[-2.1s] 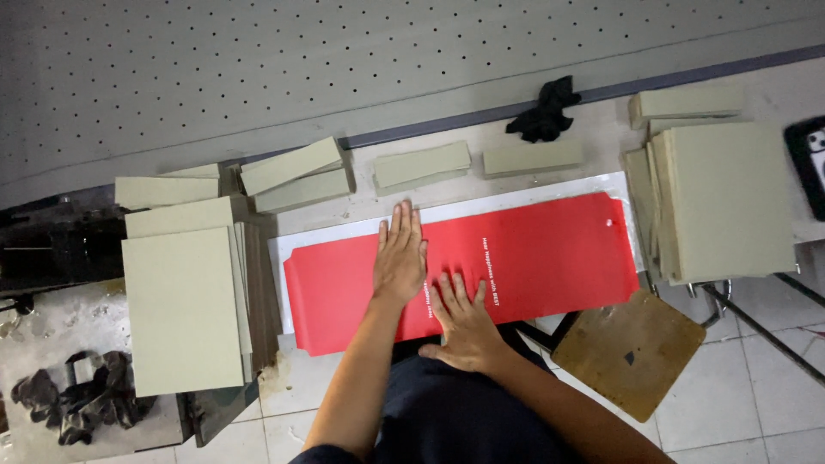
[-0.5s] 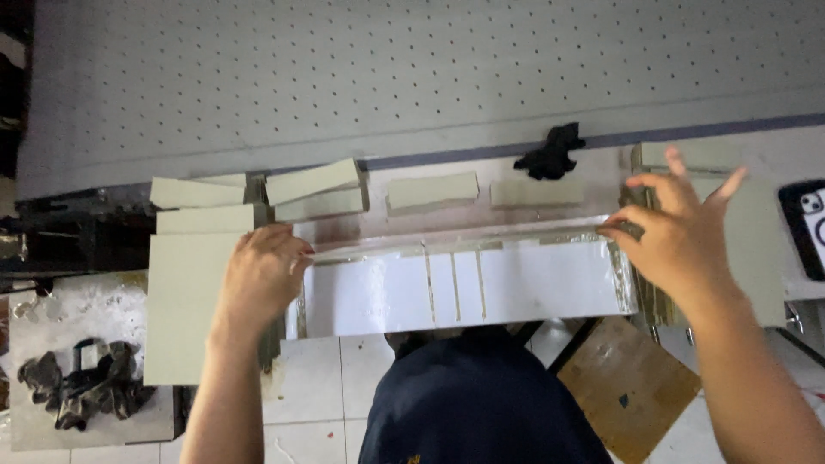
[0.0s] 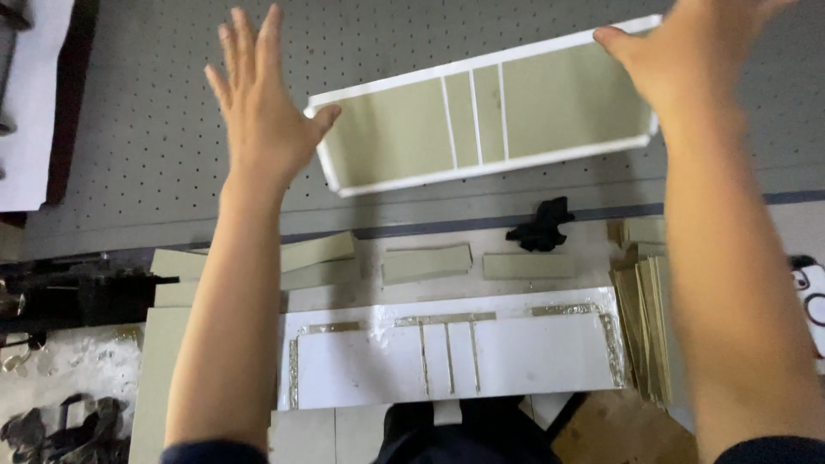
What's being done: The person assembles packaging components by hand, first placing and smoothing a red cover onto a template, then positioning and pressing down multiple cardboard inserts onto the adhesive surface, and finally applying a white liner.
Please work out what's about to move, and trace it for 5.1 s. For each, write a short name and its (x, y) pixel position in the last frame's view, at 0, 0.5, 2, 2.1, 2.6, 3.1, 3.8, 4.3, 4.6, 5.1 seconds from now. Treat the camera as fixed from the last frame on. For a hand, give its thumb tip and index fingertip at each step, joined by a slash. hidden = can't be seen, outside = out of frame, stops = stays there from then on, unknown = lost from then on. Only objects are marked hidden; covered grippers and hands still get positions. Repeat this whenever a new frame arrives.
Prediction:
red cover sheet with grey boards on its back: (487, 106) (595, 259) stops
large grey cardboard panel: (168, 380) (202, 378) (365, 370) stops
large grey cardboard panel: (711, 329) (704, 323) (545, 362) stops
narrow grey cardboard strip: (528, 266) (528, 266) (528, 266) (528, 266) (528, 266) (528, 266) (526, 261) (455, 336) (477, 364) (467, 364)
left hand: (326, 119)/(272, 24) (256, 375)/(219, 349) (383, 404)/(402, 387) (381, 404)/(401, 386) (376, 401)/(399, 383) (374, 409)/(396, 385) (389, 423)/(392, 378) (423, 379)/(416, 363) (427, 377)/(421, 364) (442, 372)/(431, 343)

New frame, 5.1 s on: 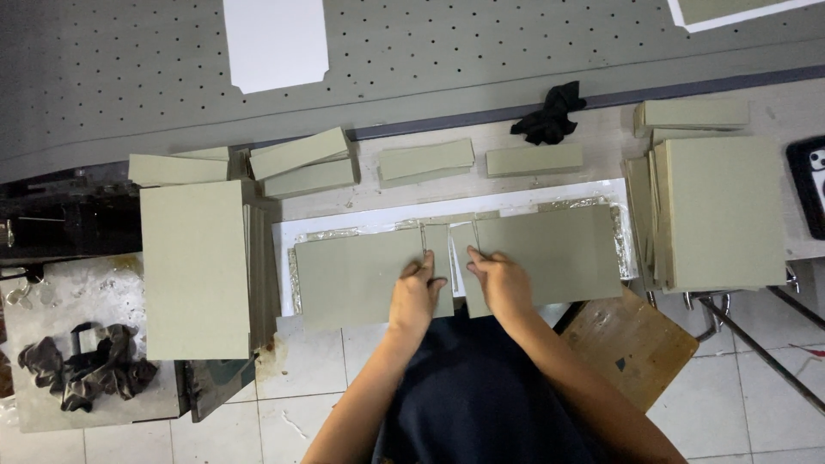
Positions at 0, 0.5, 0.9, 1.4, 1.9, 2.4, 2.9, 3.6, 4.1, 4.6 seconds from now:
red cover sheet with white back: (276, 43) (276, 43) (276, 43) (276, 43) (276, 43) (276, 43) (276, 43) outside outside outside
left hand: (444, 280)/(431, 253) (450, 279)/(431, 254) (445, 278)/(435, 246) (442, 275)/(439, 245) (405, 263)/(397, 235) (411, 270)/(399, 241) (415, 268)/(399, 240) stops
right hand: (465, 267)/(467, 259) (462, 266)/(464, 260) (463, 265)/(459, 256) (463, 274)/(461, 243) (442, 290)/(430, 259) (473, 268)/(472, 237) (489, 245)/(496, 224) (476, 55)/(487, 25) (510, 57)/(511, 5) (579, 27)/outside

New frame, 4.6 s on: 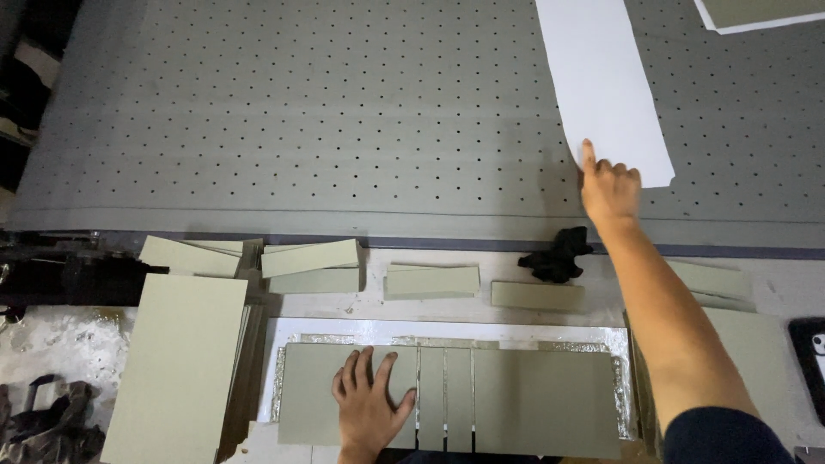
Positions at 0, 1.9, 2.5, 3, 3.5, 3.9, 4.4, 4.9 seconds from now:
red cover sheet with white back: (602, 84) outside (475, 435) (469, 418) (454, 409) (441, 409) (436, 401) (437, 399)
left hand: (413, 391)/(393, 356) (278, 330)/(267, 334) (266, 380)/(280, 350) (267, 373)/(288, 347) (275, 377)/(293, 344) (281, 388)/(298, 349) stops
right hand: (592, 182)/(587, 142) outside (627, 388)/(617, 359) (623, 382)/(610, 355) (615, 378)/(609, 356) (631, 384)/(618, 361) stops

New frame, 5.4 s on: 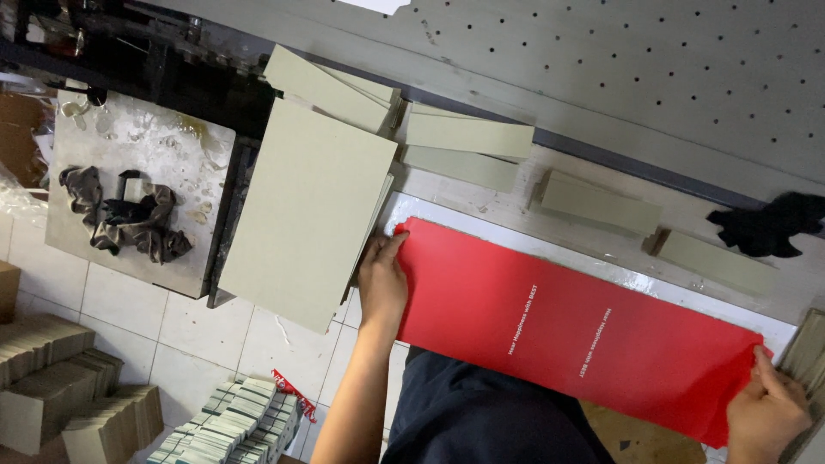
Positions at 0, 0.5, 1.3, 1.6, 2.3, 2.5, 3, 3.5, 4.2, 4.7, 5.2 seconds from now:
left hand: (385, 262)/(405, 233) (385, 263)/(404, 230) (387, 260)/(398, 228) (400, 231)/(388, 238) (503, 263)/(490, 217) (469, 260)/(430, 209) (521, 278)/(528, 245) (567, 298)/(575, 259) (522, 328)/(538, 290) (564, 321)/(570, 273) (505, 361)/(503, 296)
right hand: (767, 377)/(762, 349) (764, 375)/(763, 350) (760, 364)/(760, 347) (758, 351)/(751, 364) (626, 312)/(674, 286) (695, 346)/(756, 326) (640, 328)/(674, 315) (511, 371)/(559, 323) (598, 334)/(624, 314) (511, 384)/(552, 336) (598, 376)/(651, 354)

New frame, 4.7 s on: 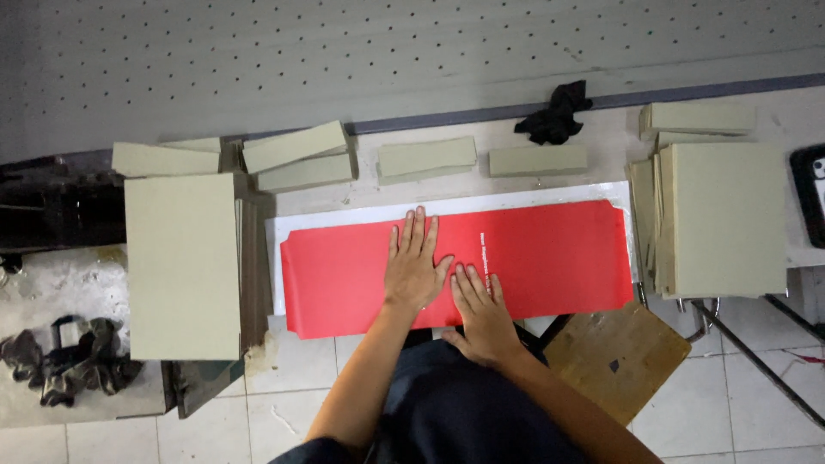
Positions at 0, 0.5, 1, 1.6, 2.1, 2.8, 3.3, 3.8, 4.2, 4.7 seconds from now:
red cover sheet with white back: (455, 268) (455, 268) (455, 268) (458, 270) (465, 254) outside outside stops
large grey cardboard panel: (182, 267) (182, 267) (182, 267) (182, 267) (182, 267) (182, 267) (188, 268) (203, 231) (361, 285) (359, 279)
large grey cardboard panel: (730, 219) (730, 219) (730, 219) (730, 219) (730, 219) (721, 219) (714, 219) (654, 201) (556, 276) (548, 264)
left hand: (454, 261)/(437, 219) (418, 316)/(379, 257) (394, 344)/(350, 271) (320, 328)/(323, 317) (295, 299)/(294, 288) outside (261, 269)/(187, 258) (215, 303)/(207, 272) (338, 323)/(367, 310) (333, 320)/(365, 303)
right hand: (437, 336)/(451, 278) (507, 294)/(534, 255) (559, 292)/(582, 252) (597, 299)/(599, 290) (625, 253)/(628, 248) outside (651, 221)/(699, 194) (656, 249)/(662, 208) (561, 314)/(533, 308) (539, 302)/(524, 297)

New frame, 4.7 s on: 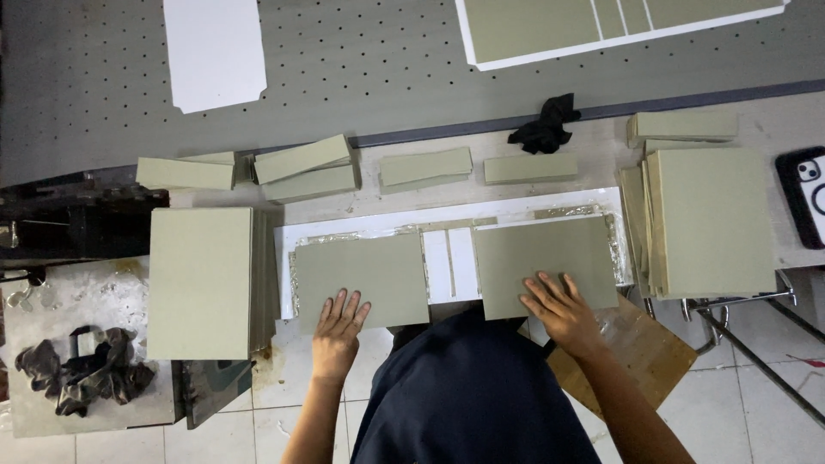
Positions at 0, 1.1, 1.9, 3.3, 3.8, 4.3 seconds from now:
narrow grey cardboard strip: (425, 166) (430, 163) (435, 280) (437, 270) (438, 270) (437, 277)
narrow grey cardboard strip: (530, 168) (530, 168) (470, 274) (470, 268) (466, 268) (463, 267)
left hand: (338, 322)/(368, 305) (416, 186)/(426, 169) (431, 295)/(425, 274) (445, 282)/(443, 250) (448, 313)/(441, 246) (451, 270)/(441, 247)
right hand: (538, 304)/(523, 298) (543, 184)/(540, 171) (482, 290)/(477, 281) (464, 278)/(453, 252) (467, 276)/(453, 252) (474, 174)/(470, 159)

